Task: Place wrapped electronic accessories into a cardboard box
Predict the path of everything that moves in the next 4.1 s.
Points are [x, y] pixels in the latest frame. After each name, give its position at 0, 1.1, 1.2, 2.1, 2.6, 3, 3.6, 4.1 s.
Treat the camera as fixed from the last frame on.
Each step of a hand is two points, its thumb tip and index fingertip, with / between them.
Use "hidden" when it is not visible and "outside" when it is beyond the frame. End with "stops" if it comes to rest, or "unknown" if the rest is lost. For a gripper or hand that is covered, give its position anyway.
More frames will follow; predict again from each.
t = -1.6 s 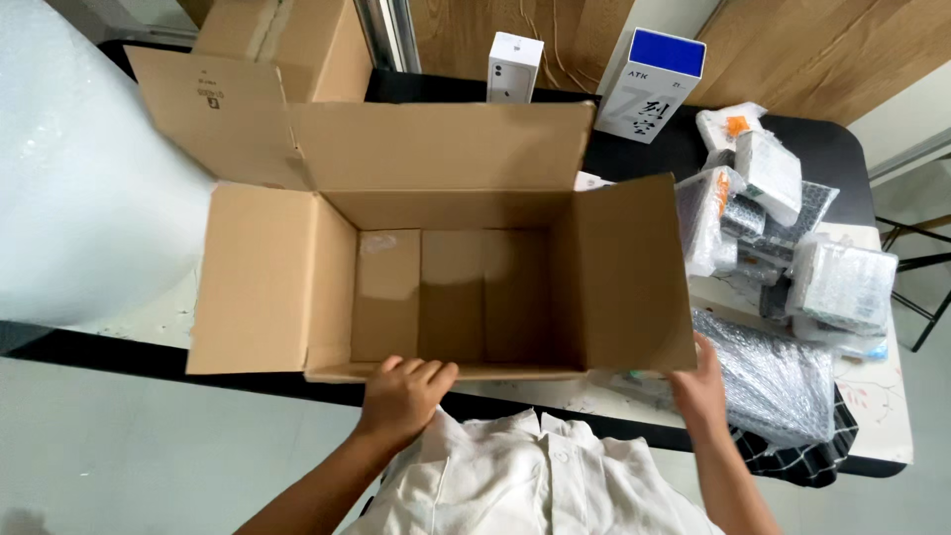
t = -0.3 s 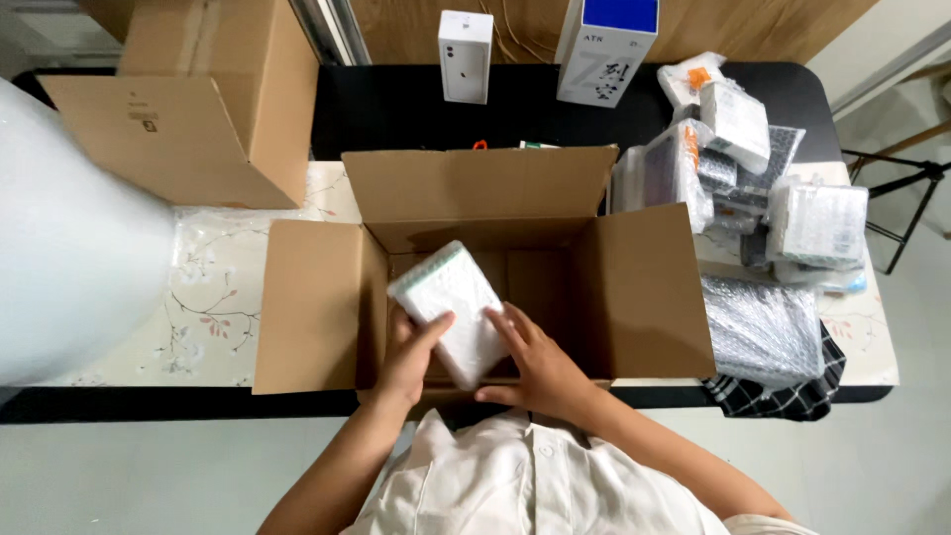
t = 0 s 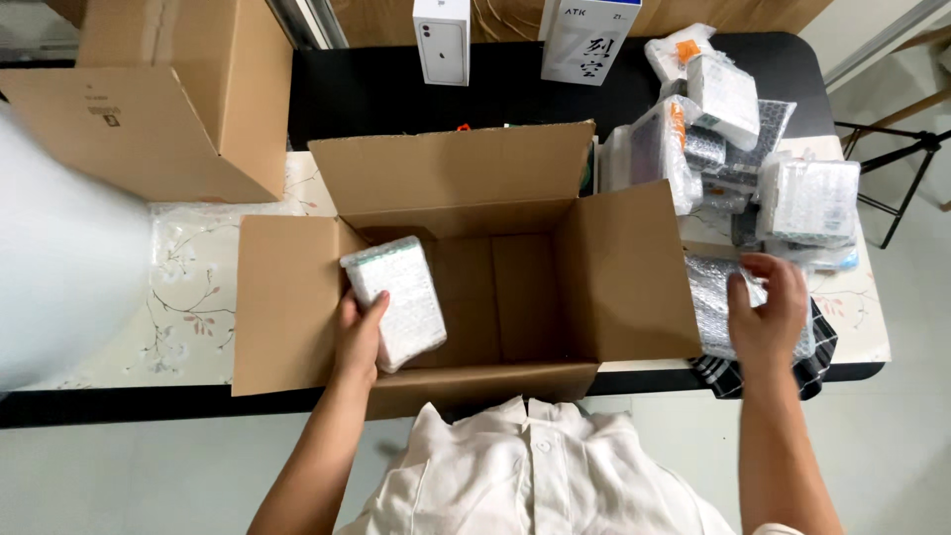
open cardboard packing box: [464, 290] [464, 290] [464, 290] [447, 281] [434, 283] [442, 286] [481, 294] [486, 298]
wrapped white box with green edge: [395, 302] [536, 267] [549, 265] [530, 267] [522, 265] [575, 262] stops
left hand: [401, 287]/[370, 277] [537, 253]/[509, 241] [551, 267]/[527, 239] [527, 265]/[510, 238] [528, 270]/[508, 242] [439, 223]/[428, 206] [483, 226]/[472, 215] [381, 265]/[368, 241]
right hand: [723, 282]/[728, 262] [655, 354]/[674, 310] [653, 353]/[669, 309] [566, 342]/[579, 355] [582, 324]/[588, 316] [621, 324]/[626, 316] [597, 294]/[609, 273] [599, 295]/[606, 284]

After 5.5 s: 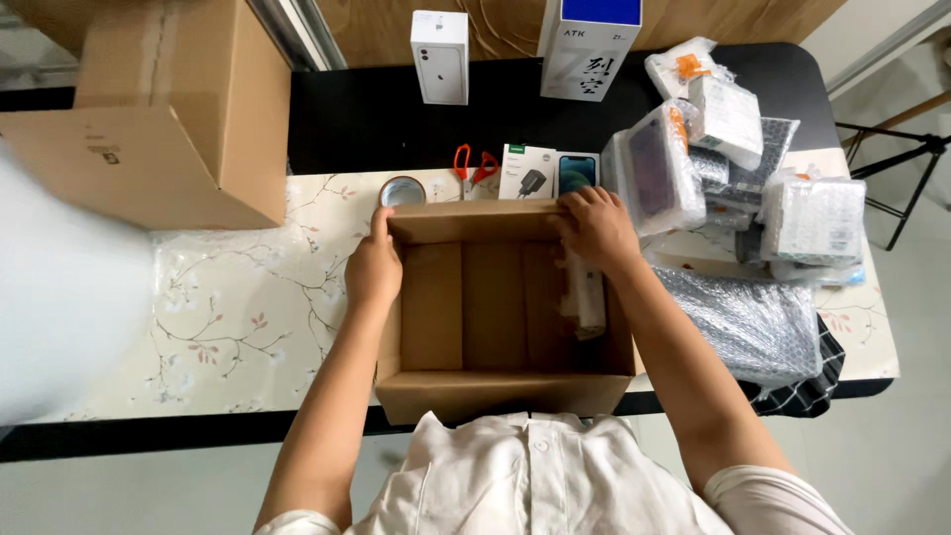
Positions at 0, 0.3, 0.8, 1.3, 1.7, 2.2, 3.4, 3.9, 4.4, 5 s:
open cardboard packing box: [502, 305] [502, 305] [504, 301] [506, 298] [497, 290] [498, 291] [499, 286] [499, 288] [502, 293] [501, 284]
wrapped purple phone box: [658, 168] [657, 163] [689, 193] [461, 288] [412, 291] [417, 289] [434, 297] [430, 296] stops
wrapped square white box with orange tape: [727, 120] [727, 120] [727, 120] [727, 120] [727, 120] [727, 120] [727, 120] [727, 120] [717, 111] [474, 271]
right hand: [555, 220]/[563, 206] [654, 184]/[699, 153] [694, 216]/[728, 200] [458, 304]/[468, 260] [395, 347]/[410, 273] [394, 341]/[411, 273] [427, 347]/[415, 282] [428, 317]/[424, 277] [677, 139]/[733, 97] [513, 319]/[487, 289]

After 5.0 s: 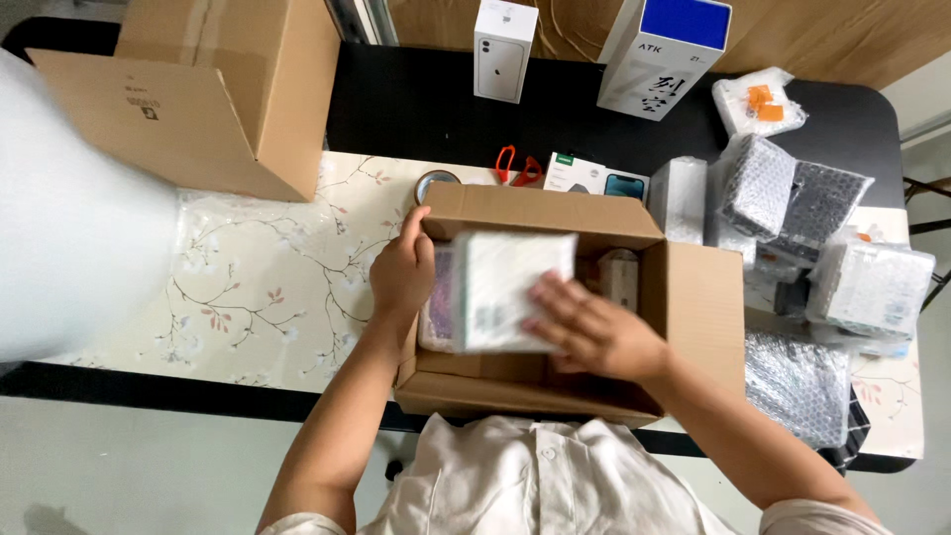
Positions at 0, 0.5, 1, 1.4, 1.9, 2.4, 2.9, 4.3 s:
open cardboard packing box: [535, 305] [536, 306] [530, 307] [529, 310] [525, 310] [528, 308] [530, 317] [473, 313]
wrapped square white box with orange tape: [513, 291] [508, 303] [752, 252] [798, 182] [783, 180] stops
bubble-wrapped white printed box: [872, 287] [872, 287] [872, 287] [872, 287] [879, 270] [777, 324] [762, 329] [755, 333]
wrapped white iPhone box: [679, 201] [679, 201] [679, 201] [679, 201] [679, 201] [679, 201] [679, 201] [682, 280]
left hand: [421, 239]/[428, 209] [420, 239]/[429, 209] [415, 241]/[427, 209] [411, 243]/[423, 212] [411, 243]/[420, 212] [418, 245]/[425, 213] [415, 249]/[425, 214] [350, 256]/[356, 218]
right hand: [547, 350]/[527, 316] [548, 346]/[542, 303] [808, 291]/[795, 270] [831, 224]/[825, 220] [813, 273]/[923, 272] [741, 348]/[803, 316] [767, 307]/[784, 300] [684, 366]/[760, 317]

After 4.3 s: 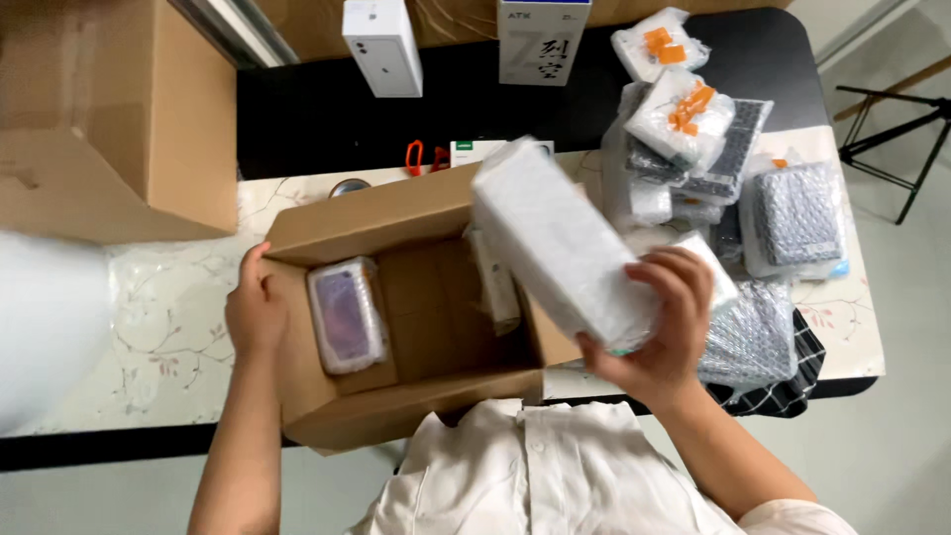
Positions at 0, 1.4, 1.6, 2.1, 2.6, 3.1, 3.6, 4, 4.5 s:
wrapped white iPhone box: [562, 245] [341, 327] [350, 322] [331, 328] [350, 326] stops
small dark bubble-wrapped box: [798, 214] [798, 214] [798, 214] [798, 214] [798, 214] [796, 211] [745, 265] [745, 273] [745, 273]
wrapped white box with dark device picture: hidden hidden hidden hidden hidden hidden [805, 215] [786, 214] [836, 225]
left hand: [267, 282]/[267, 244] [280, 292]/[284, 251] [283, 292]/[284, 250] [303, 288]/[284, 248] [348, 303]/[286, 252] [347, 301]/[281, 252] stops
right hand: [571, 332]/[632, 268] [378, 405]/[337, 321] [378, 389]/[338, 320] [365, 395]/[348, 325] [790, 254]/[808, 238] [766, 251]/[837, 224] [728, 300]/[757, 285] [769, 250]/[831, 237] [845, 256]/[889, 242]

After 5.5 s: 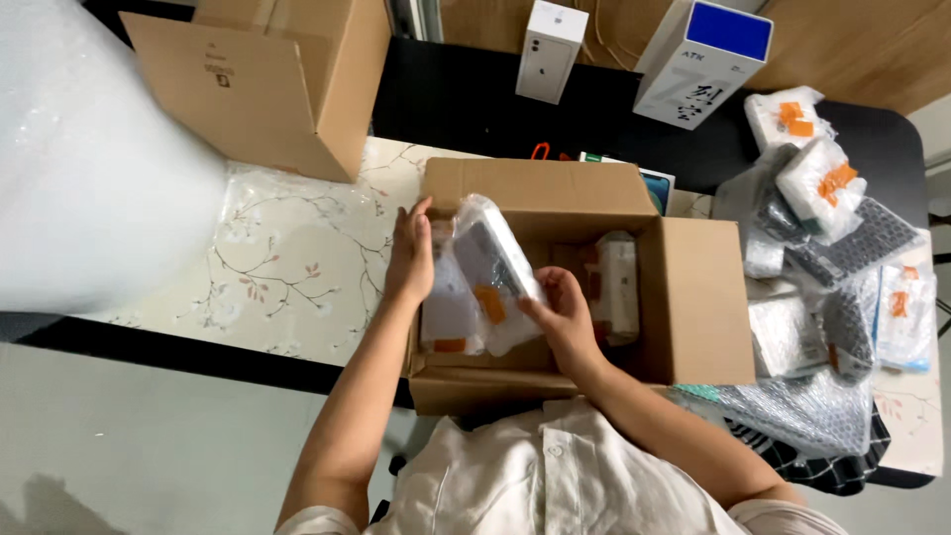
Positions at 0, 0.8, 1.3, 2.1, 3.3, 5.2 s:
open cardboard packing box: [538, 294] [528, 281] [527, 281] [532, 276] [570, 287] [570, 287]
wrapped white box with green edge: [615, 287] [615, 287] [615, 287] [615, 287] [615, 287] [488, 264]
wrapped white box with dark device picture: [493, 275] [450, 281] [466, 296] [446, 274] [521, 286] [674, 305]
bubble-wrapped black and green keyboard box: [783, 409] [783, 409] [783, 409] [783, 409] [775, 381] hidden
left hand: [424, 209]/[431, 193] [405, 214]/[425, 195] [397, 215]/[427, 194] [421, 217]/[428, 197] [501, 296]/[487, 235] [462, 271]/[450, 229]
right hand: [516, 297]/[535, 279] [465, 357]/[448, 294] [488, 252]/[492, 259] [430, 326]/[431, 247] [817, 394]/[865, 415] unknown

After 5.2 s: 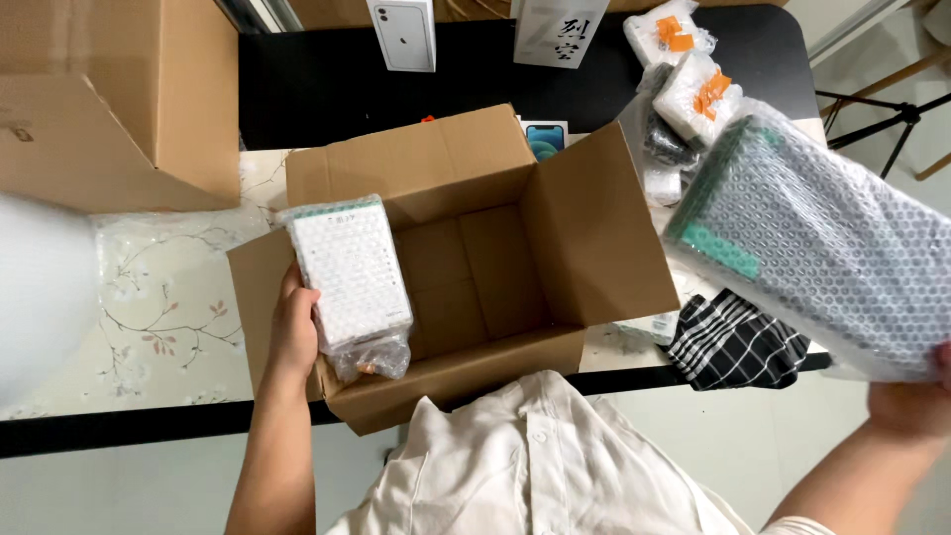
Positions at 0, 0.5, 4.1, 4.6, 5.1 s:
wrapped white box with green edge: [351, 273] [287, 261] [489, 267] stops
wrapped white box with dark device picture: [370, 354] [370, 354] [425, 277] [422, 272] [430, 281]
left hand: [320, 288]/[310, 243] [242, 285]/[259, 257] [449, 322]/[449, 267] [456, 322]/[433, 248] [428, 244]/[419, 227]

